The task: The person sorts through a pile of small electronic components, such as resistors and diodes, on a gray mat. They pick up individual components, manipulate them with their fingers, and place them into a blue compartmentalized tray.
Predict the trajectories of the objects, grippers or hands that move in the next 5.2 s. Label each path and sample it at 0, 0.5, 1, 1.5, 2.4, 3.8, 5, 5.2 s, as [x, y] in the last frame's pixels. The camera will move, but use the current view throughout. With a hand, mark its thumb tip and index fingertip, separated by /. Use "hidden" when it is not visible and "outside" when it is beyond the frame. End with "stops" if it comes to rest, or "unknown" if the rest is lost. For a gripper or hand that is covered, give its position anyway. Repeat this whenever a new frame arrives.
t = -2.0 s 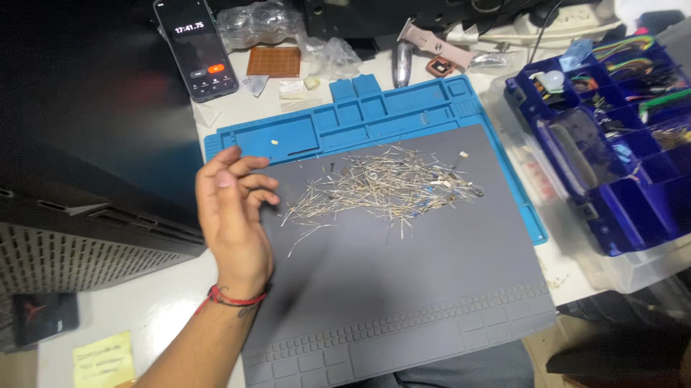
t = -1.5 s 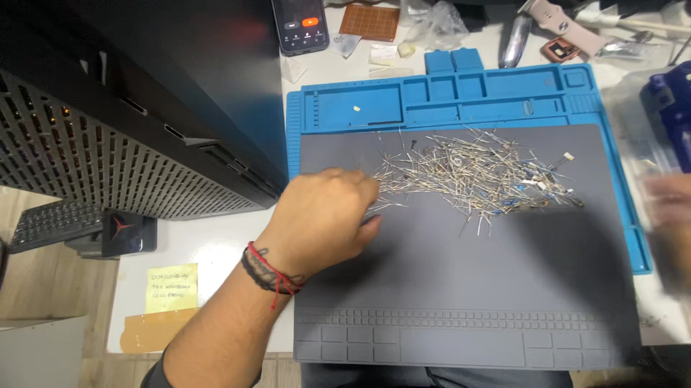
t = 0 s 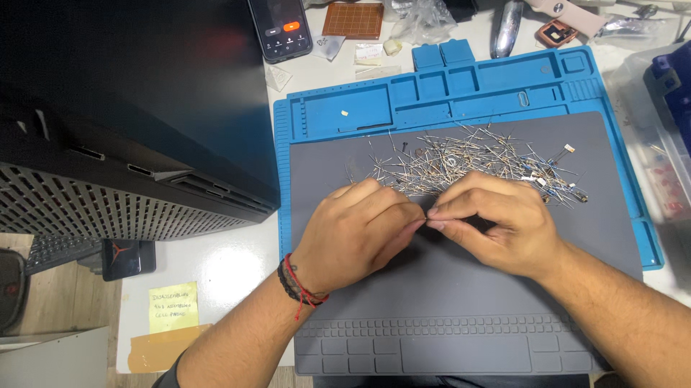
right hand: [433, 223]/[436, 217] [436, 216]/[436, 203] [433, 217]/[434, 221] [435, 215]/[437, 219] [436, 219]/[441, 223] [435, 217]/[435, 211] [435, 217]/[439, 217] [437, 220]/[442, 222]

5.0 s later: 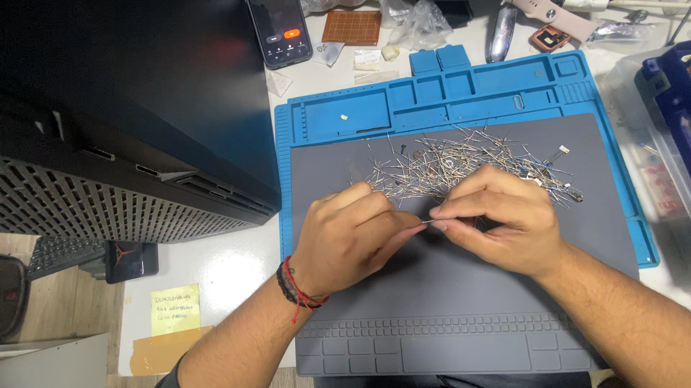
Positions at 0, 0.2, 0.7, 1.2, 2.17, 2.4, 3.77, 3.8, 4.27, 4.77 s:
right hand: [433, 218]/[437, 217] [435, 220]/[440, 222] [435, 220]/[438, 222] [432, 224]/[432, 209] [431, 220]/[436, 222] [432, 224]/[433, 214] [446, 212]/[449, 200] [446, 213]/[450, 195] [435, 219]/[438, 215] [437, 219]/[443, 216]

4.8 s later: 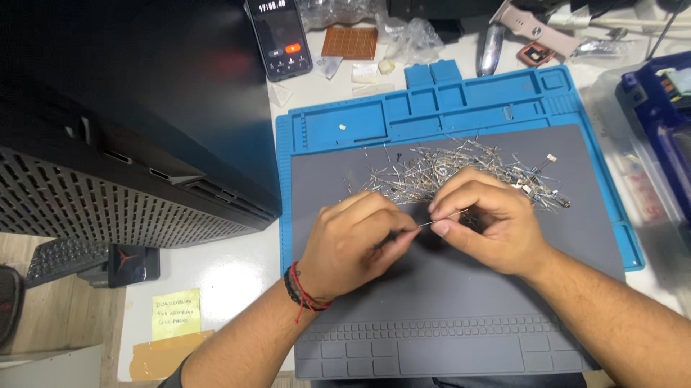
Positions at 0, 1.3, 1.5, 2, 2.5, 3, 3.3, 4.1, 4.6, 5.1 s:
small beige resistor with thin wire leads: hidden hidden hidden hidden [399, 222] [409, 213] [408, 215] [408, 217] stops
left hand: [415, 229]/[413, 229] [360, 205]/[383, 189] [359, 213]/[357, 209] [364, 216]/[358, 231] [390, 215]/[376, 225] [387, 210]/[400, 211] [384, 209]/[399, 210] [401, 216]/[395, 213] [398, 217]/[394, 213] [404, 224]/[402, 222]
right hand: [430, 223]/[436, 220] outside [464, 229]/[453, 212] [409, 217]/[404, 208] [409, 224]/[408, 220] [414, 217]/[416, 208] [415, 214]/[416, 209] [419, 219]/[417, 212] [419, 221]/[416, 212] [414, 229]/[413, 201]

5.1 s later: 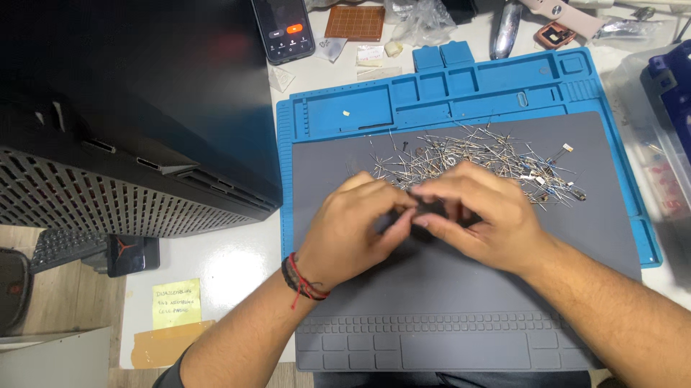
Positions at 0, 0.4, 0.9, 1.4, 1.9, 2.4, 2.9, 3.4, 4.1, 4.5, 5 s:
small beige resistor with thin wire leads: [416, 212] [417, 198] [420, 201] [427, 210] [425, 217] [425, 212] [424, 208] [423, 209] [435, 209] hidden hidden
left hand: [410, 216]/[408, 214] [412, 201]/[414, 192] [413, 207]/[417, 197] [419, 221]/[411, 203] [418, 219]/[410, 215] [417, 214]/[407, 208] [411, 210]/[418, 203] [412, 210]/[416, 203] [430, 229]/[435, 209] [432, 229]/[437, 204] [425, 221]/[430, 199]
right hand: [420, 221]/[420, 192] [426, 201]/[428, 196] [430, 199]/[436, 193] [431, 208]/[438, 209] [427, 214]/[432, 215] [430, 211]/[437, 211] [439, 205]/[438, 206] [443, 203]/[440, 205] [435, 211]/[439, 205] [507, 204]/[508, 192] outside

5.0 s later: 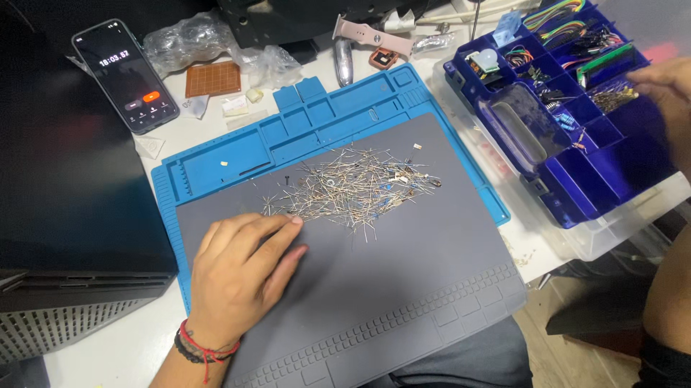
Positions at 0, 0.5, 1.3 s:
left hand: [302, 245]/[298, 225] [256, 242]/[271, 218] [267, 244]/[253, 259]
right hand: [643, 86]/[639, 76] [526, 164]/[496, 175] [301, 231]/[293, 226]

